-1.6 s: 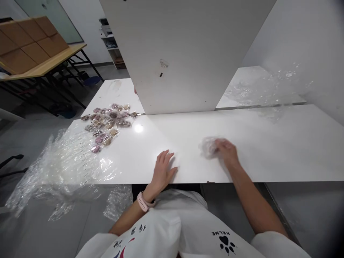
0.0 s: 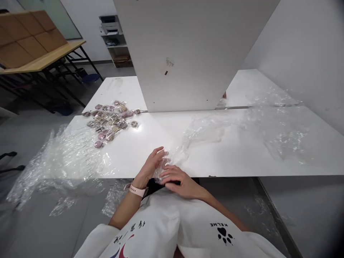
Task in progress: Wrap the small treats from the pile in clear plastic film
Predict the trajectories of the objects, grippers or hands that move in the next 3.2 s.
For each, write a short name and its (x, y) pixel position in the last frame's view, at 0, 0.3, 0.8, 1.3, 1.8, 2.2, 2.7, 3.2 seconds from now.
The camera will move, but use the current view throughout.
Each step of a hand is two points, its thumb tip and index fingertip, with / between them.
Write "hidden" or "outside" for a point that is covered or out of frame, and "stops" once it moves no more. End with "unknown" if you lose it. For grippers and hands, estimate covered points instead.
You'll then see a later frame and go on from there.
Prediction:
clear plastic film sheet: (198, 136) (186, 142) (182, 152) (169, 148) (169, 148) (169, 148) (177, 148) (176, 148)
small pink packaged treat: hidden hidden hidden hidden (103, 136) (114, 129) (181, 156) (179, 158)
left hand: (164, 151)/(164, 147) (157, 163)/(160, 159) (173, 154)/(173, 153) (128, 139)/(128, 134) (119, 134)/(118, 131) (118, 129)/(118, 123) (180, 183)/(183, 163) (149, 159)/(152, 155)
right hand: (167, 185)/(161, 185) (222, 144)/(222, 141) (193, 158)/(194, 157) (229, 156)/(226, 157) (184, 155)/(181, 149) (186, 162)/(184, 158) (194, 174)/(193, 169) (204, 148)/(199, 143)

